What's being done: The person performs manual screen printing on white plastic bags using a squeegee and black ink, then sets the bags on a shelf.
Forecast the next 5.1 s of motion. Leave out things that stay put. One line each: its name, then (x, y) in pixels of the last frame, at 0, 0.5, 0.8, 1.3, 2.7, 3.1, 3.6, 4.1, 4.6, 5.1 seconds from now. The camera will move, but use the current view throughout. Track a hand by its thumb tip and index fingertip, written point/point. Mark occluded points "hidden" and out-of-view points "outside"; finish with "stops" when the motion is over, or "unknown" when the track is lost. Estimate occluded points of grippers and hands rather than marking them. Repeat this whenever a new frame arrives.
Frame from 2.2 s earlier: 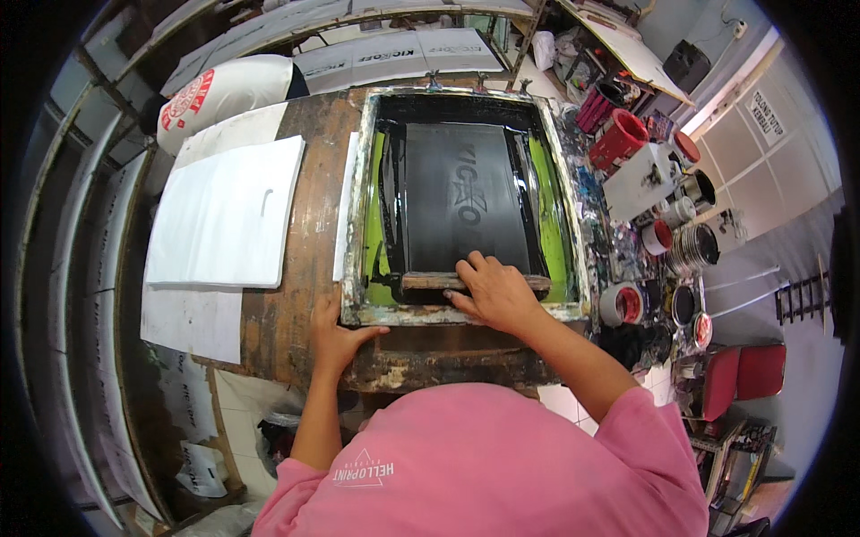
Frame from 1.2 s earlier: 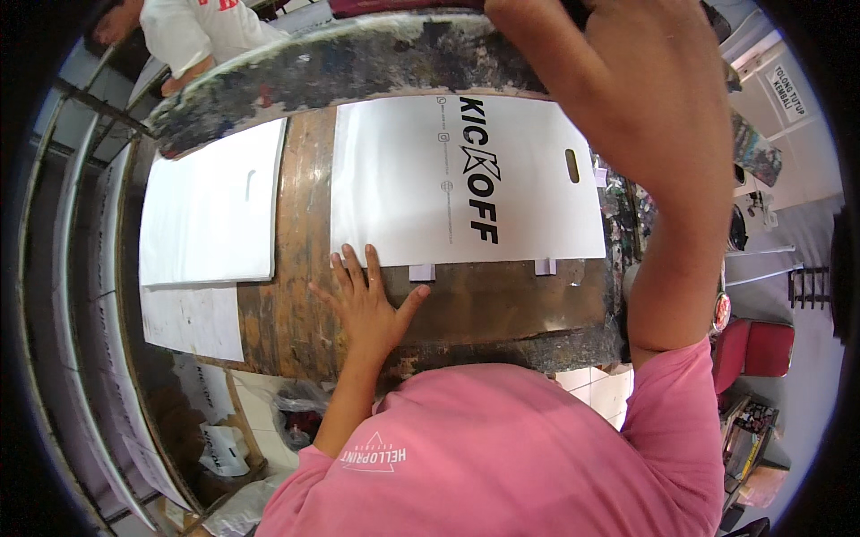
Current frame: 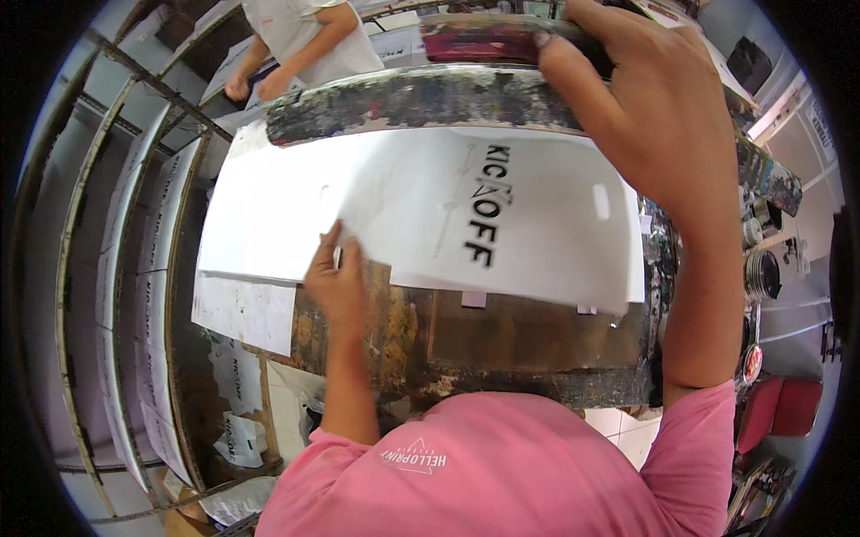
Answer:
screen printing frame: (504, 101) (504, 93) (516, 162) (521, 209) (510, 219) (537, 167) (550, 80) (551, 60) (561, 71) (544, 203)
wooden squeegee: (544, 40) (555, 42) (560, 153) (534, 315) (548, 277) (568, 115) (524, 29) (522, 22) (521, 16) (566, 252)
white plastic bag: (484, 215) (329, 223) (256, 107) (256, 107) (256, 107) (256, 107) hidden hidden hidden hidden
white plastic bag: hidden (496, 219) (496, 219) (496, 219) hidden (520, 240) (528, 214) (497, 203) (318, 210) (310, 206)
left hand: (353, 238)/(341, 220) (234, 225)/(215, 216) (384, 256)/(331, 177) (445, 337)/(408, 291) (437, 306)/(373, 252) (475, 300)/(426, 251) (476, 294)/(436, 251) (354, 230)/(339, 208) (224, 228)/(205, 219) (419, 303)/(378, 240)
right hand: (557, 50)/(582, 37) (574, 50)/(598, 27) (564, 178)/(596, 77) (517, 334)/(520, 305) (541, 298)/(551, 266) (556, 133)/(584, 102) (555, 9)/(612, 54) outside/(622, 40) outside/(594, 48) (551, 273)/(554, 222)

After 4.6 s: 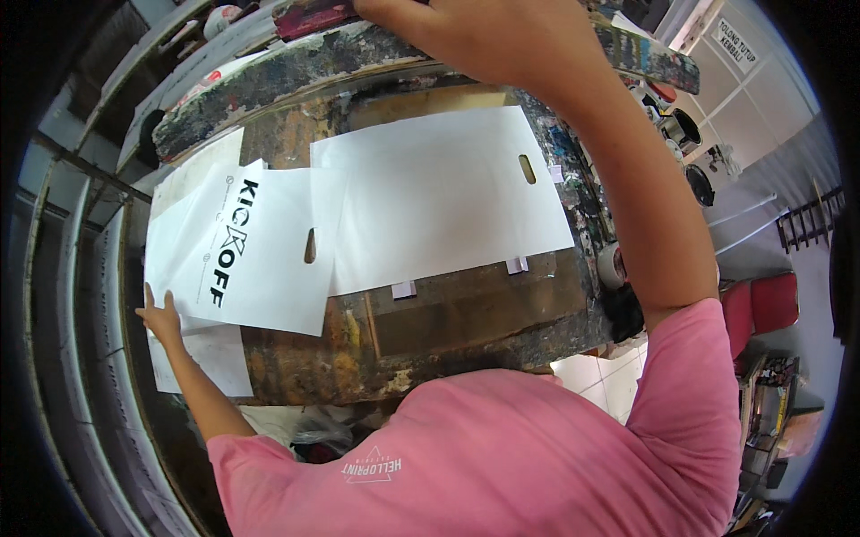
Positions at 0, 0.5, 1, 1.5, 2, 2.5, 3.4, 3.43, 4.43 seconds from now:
screen printing frame: (403, 47) (436, 176) (436, 191) (433, 191) (438, 185) (430, 163) (416, 82) (419, 80) (378, 81)
wooden squeegee: (356, 11) (468, 214) (428, 108) (433, 166) (464, 276) (466, 238) (434, 67) (437, 66) (404, 18)
white plastic bag: (437, 199) hidden hidden hidden hidden hidden (430, 219) (431, 218) (389, 210)
left hand: (163, 288)/(144, 284) (346, 304)/(296, 257) (387, 341)/(341, 303) (385, 342)/(342, 305) (384, 333)/(345, 304) (357, 297)/(300, 267) (417, 297)/(358, 269) (416, 296)/(357, 269) (285, 265)/(273, 249)
right hand: outside/(433, 16) (460, 239)/(449, 190) (411, 120)/(400, 104) (413, 184)/(415, 164) (443, 298)/(448, 275) (435, 265)/(444, 228) (383, 86)/(421, 64) (383, 86)/(421, 64) (386, 31)/(430, 23)

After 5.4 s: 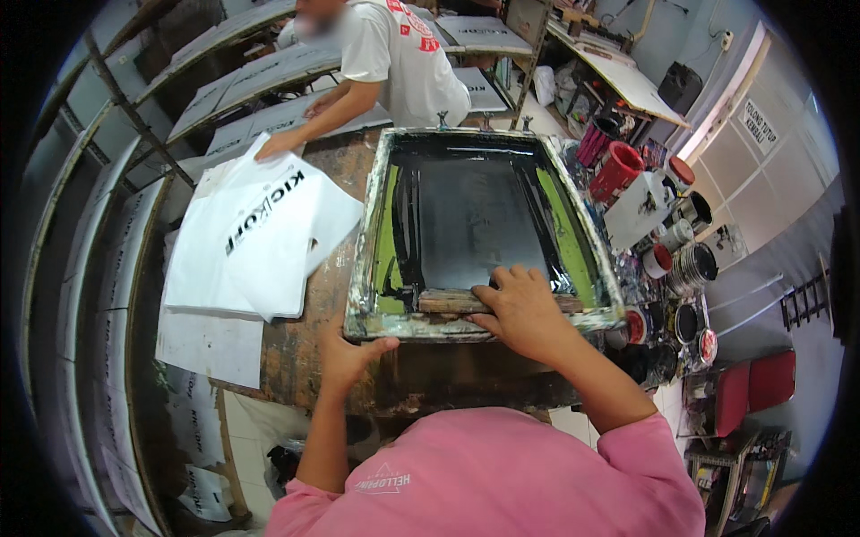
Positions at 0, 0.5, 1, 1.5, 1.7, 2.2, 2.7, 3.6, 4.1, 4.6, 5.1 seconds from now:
screen printing frame: (477, 231) (473, 243) (469, 241) (478, 235) (488, 221) (516, 160) (526, 125) (514, 144) (490, 204) (472, 240) (468, 245)
wooden squeegee: (499, 303) (478, 301) (468, 181) (493, 319) (506, 289) (506, 144) (525, 83) (531, 104) (515, 223) (481, 215) (466, 177)
white plastic bag: (363, 248) (363, 248) (363, 248) (402, 257) (418, 261) (457, 271) (460, 250) (274, 241) (247, 250) stops
left hand: (399, 344)/(375, 308) (400, 374)/(365, 328) (400, 373)/(366, 328) (395, 358)/(363, 330) (374, 321)/(329, 289) (418, 333)/(375, 300) (403, 259)/(389, 243) (197, 288)/(174, 282) (359, 278)/(311, 221) (403, 366)/(363, 324) (403, 376)/(361, 331)
right hand: (478, 320)/(477, 283) (463, 323)/(457, 291) (445, 190)/(456, 179) (469, 333)/(476, 313) (475, 306)/(487, 275) (478, 137)/(507, 127) (463, 76)/(495, 79) (479, 101)/(510, 91) (474, 233)/(500, 175) (474, 224)/(460, 204) (446, 184)/(452, 171)

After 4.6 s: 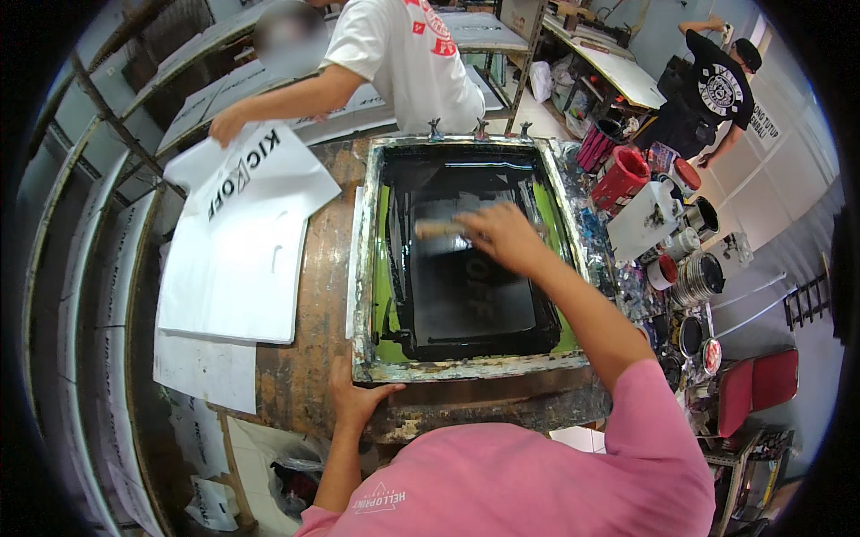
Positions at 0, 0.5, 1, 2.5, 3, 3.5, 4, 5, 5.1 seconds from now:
screen printing frame: (470, 255) (466, 260) (468, 259) (525, 175) (516, 179) (476, 167) (503, 165) (477, 258) (474, 257)
wooden squeegee: (480, 230) (464, 185) (481, 320) (506, 148) (508, 138) (494, 112) (484, 109) (495, 333) (487, 343)
white plastic bag: (355, 262) (355, 262) (355, 262) (472, 288) (492, 268) (306, 282) (258, 278) stops
left hand: (400, 387)/(358, 345) (400, 396)/(356, 352) (396, 390)/(355, 346) (424, 350)/(373, 317) (362, 277)/(349, 251) (218, 328)/(202, 309) (382, 328)/(361, 285) (395, 378)/(359, 343) (400, 383)/(362, 343)
right hand: (472, 240)/(457, 218) (442, 194)/(448, 179) (464, 340)/(459, 309) (457, 147)/(492, 126) (452, 132)/(492, 128) (468, 110)/(504, 111) (484, 104)/(507, 116) (474, 350)/(477, 324) (471, 360)/(474, 336)

